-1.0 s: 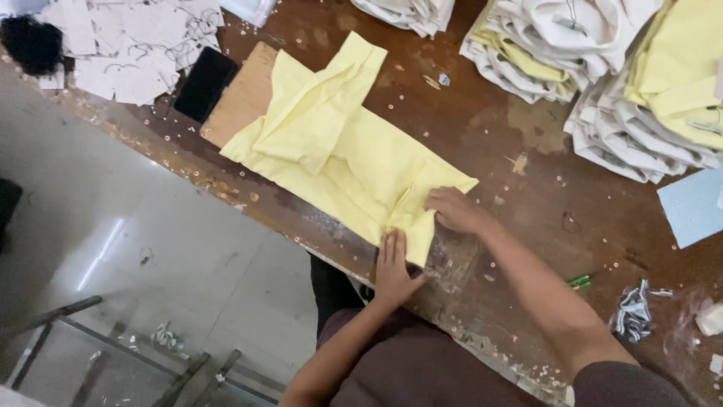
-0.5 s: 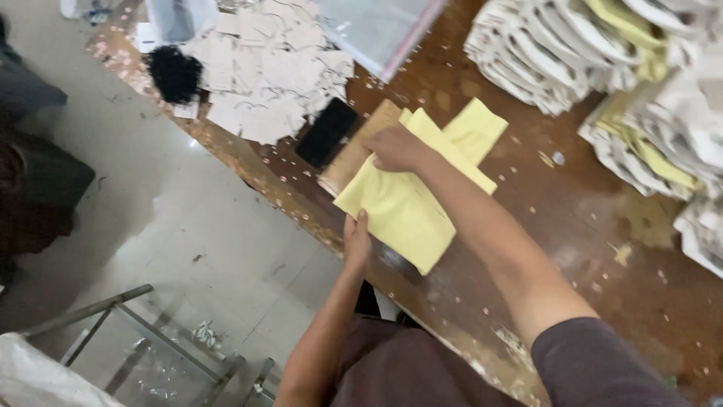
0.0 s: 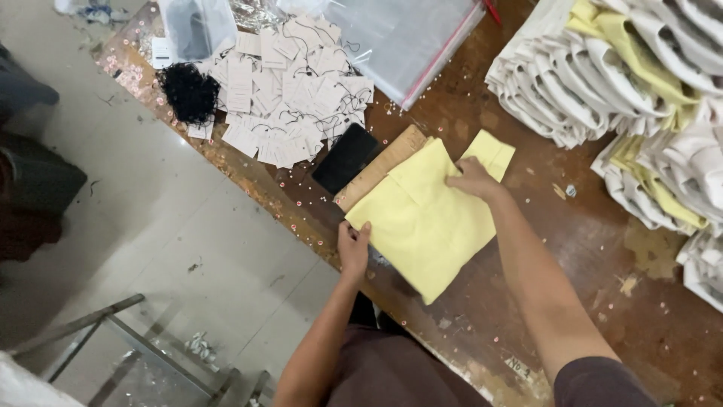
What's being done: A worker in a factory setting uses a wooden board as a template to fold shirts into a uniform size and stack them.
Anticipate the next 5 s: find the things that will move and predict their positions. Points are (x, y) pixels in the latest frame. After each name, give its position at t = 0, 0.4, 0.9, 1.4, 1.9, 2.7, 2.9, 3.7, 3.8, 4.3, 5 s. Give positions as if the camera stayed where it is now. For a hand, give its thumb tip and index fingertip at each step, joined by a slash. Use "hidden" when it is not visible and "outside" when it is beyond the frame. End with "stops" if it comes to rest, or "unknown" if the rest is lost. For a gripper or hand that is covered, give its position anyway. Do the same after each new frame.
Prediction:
yellow shirt: (424, 217) (446, 222) (432, 224) (439, 224) (437, 218) (440, 211) (446, 196) (446, 196) (446, 196) (446, 196) (454, 202)
wooden folding board: (393, 181) (462, 285) (439, 272) (456, 270) (469, 281) (588, 312) stops
left hand: (364, 222)/(356, 223) (401, 299)/(406, 297) (416, 298)/(401, 287) (422, 290)/(413, 285) (414, 282)/(408, 279) (404, 250)/(394, 252) (366, 166)/(361, 164) (408, 159)/(412, 157) (429, 206)/(435, 206) (440, 305)/(449, 289) (454, 275)/(457, 271)
right hand: (447, 184)/(454, 169) (523, 223)/(515, 207) (502, 268)/(507, 257) (492, 319)/(489, 310) (501, 332)/(498, 329) (425, 254)/(435, 228) (411, 219)/(426, 197) (425, 228)/(439, 204) (432, 234)/(455, 208) (524, 302)/(520, 311) (451, 269)/(444, 269)

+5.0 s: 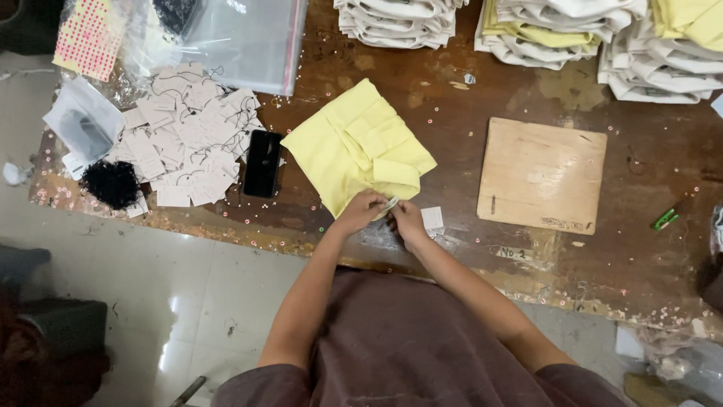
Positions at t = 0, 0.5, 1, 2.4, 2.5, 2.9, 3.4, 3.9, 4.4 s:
yellow shirt: (359, 149) (359, 151) (361, 151) (358, 151) (359, 153) (358, 151) (358, 150) (359, 144) (347, 129)
paper hang tag with black string: (432, 218) (428, 222) (407, 223) hidden hidden hidden hidden (397, 220) (359, 156)
left hand: (384, 208)/(388, 204) (386, 205)/(385, 202) (371, 185)/(366, 171) (390, 207)/(401, 189) (389, 207)/(400, 188) (388, 205)/(396, 189) (394, 208)/(395, 189) (370, 206)/(367, 190) (340, 187)/(322, 177)
right hand: (392, 206)/(388, 210) (391, 219)/(391, 209) (408, 224)/(406, 220) (398, 203)/(395, 209) (400, 205)/(397, 209) (398, 205)/(395, 209) (397, 207)/(393, 208) (393, 228)/(403, 222) (387, 129)/(404, 103)

